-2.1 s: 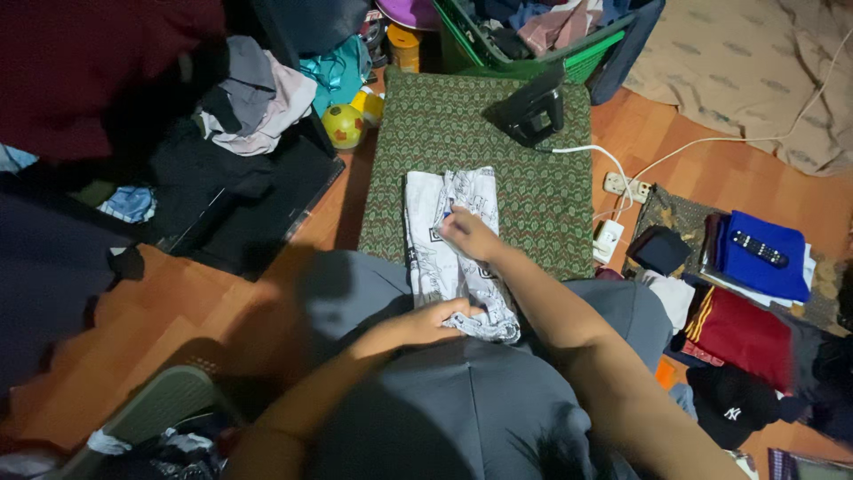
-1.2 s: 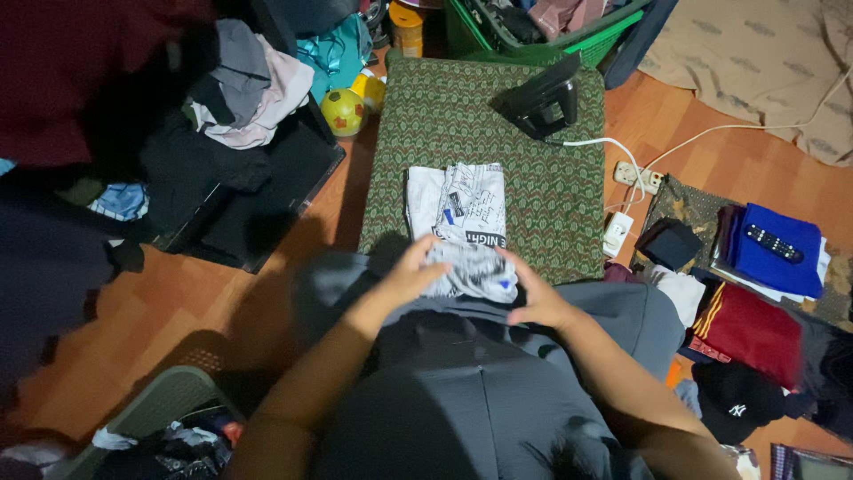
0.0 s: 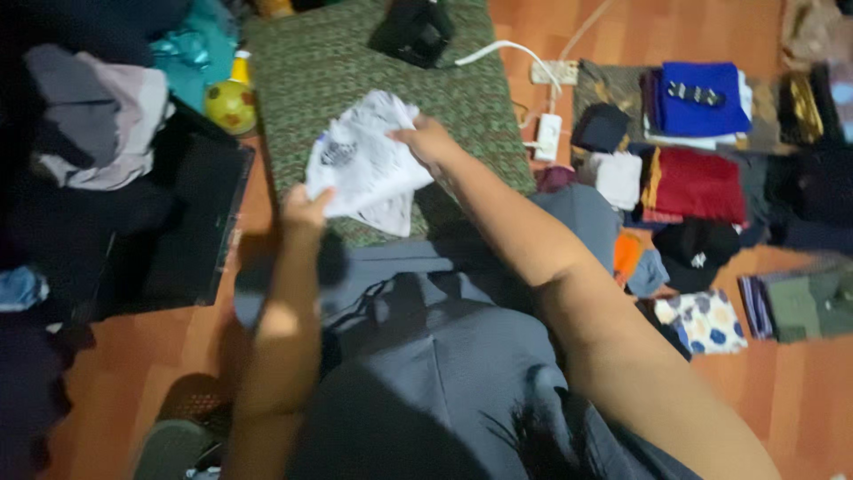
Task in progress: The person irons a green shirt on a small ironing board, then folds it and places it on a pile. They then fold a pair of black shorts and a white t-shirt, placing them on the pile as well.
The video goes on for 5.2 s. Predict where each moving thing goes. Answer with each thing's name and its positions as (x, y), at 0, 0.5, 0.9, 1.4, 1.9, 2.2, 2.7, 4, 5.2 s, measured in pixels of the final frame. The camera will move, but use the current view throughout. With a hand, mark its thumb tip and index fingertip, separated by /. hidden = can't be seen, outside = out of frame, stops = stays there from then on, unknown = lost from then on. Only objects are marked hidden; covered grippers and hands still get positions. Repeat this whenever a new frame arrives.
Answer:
white printed NIGHT t-shirt: (367, 160) (467, 119) (396, 111) (433, 85) (640, 157) (686, 274) (631, 321) hidden hidden
small white tank top: hidden (491, 207) (433, 201) (319, 156) (319, 156) (319, 156) (319, 156) (393, 153) (389, 174)
left hand: (333, 189)/(326, 188) (376, 147)/(409, 110) (415, 190)/(419, 179) (347, 124)/(374, 119) (586, 131)/(598, 97) (649, 200)/(660, 173) (652, 215)/(655, 206) (383, 194)/(364, 169) (311, 131)/(330, 134)
right hand: (392, 136)/(389, 129) (528, 117)/(490, 96) (469, 110)/(431, 83) (490, 93)/(461, 68) (716, 174)/(694, 148) (735, 286)/(738, 265) (674, 328)/(683, 325) (528, 161)/(533, 145) (401, 180)/(406, 163)

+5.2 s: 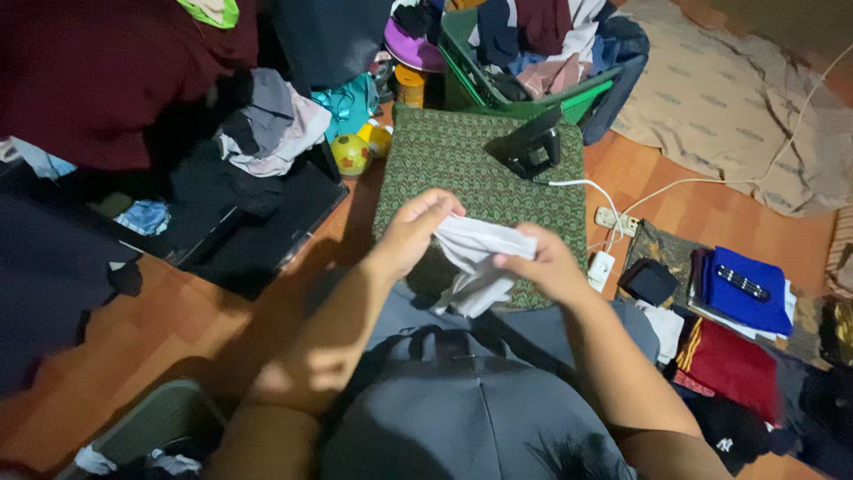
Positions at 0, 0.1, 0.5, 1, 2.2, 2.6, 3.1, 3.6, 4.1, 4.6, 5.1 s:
small white tank top: (477, 259) (505, 265) (520, 273) (476, 252) (472, 202) (483, 132) (476, 267) (475, 226) (475, 213) (477, 234) (463, 242)
left hand: (449, 206)/(459, 213) (447, 209)/(457, 216) (506, 262)/(503, 264) (431, 184)/(443, 191) (369, 117)/(369, 107) (367, 90)/(373, 81) (401, 295)/(403, 290) (437, 241)/(433, 221) (413, 206)/(413, 204) (466, 203)/(465, 196) (467, 220)/(471, 208)
right hand: (497, 265)/(504, 254) (517, 262)/(528, 251) (522, 266)/(526, 240) (522, 302)/(528, 296) (573, 253)/(583, 233) (602, 175)/(622, 144) (556, 312)/(558, 303) (512, 245)/(508, 221) (536, 229)/(537, 227) (500, 203)/(496, 206) (490, 239)/(489, 219)

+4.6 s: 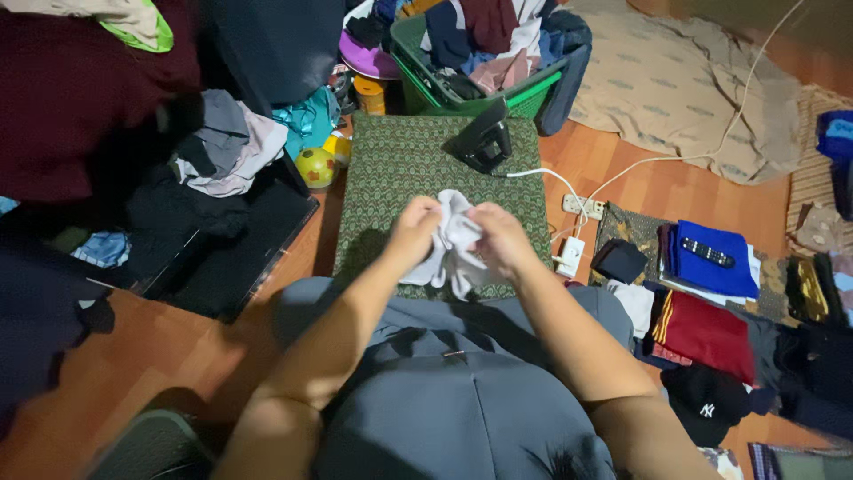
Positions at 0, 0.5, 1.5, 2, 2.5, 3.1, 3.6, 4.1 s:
small white tank top: (453, 243) (439, 252) (458, 272) (487, 254) (651, 311) (636, 307) (645, 301) (645, 301)
left hand: (438, 213)/(437, 206) (441, 230)/(444, 218) (440, 268)/(430, 249) (461, 268)/(449, 240) (579, 270)/(574, 264) (586, 256)/(584, 254) (579, 262)/(576, 258) (575, 265)/(571, 262)
right hand: (472, 211)/(468, 215) (465, 248)/(463, 227) (473, 266)/(487, 253) (501, 254)/(501, 244) (657, 309)/(662, 311) (641, 318)/(650, 327) (635, 315)/(662, 307) (593, 328)/(619, 306)

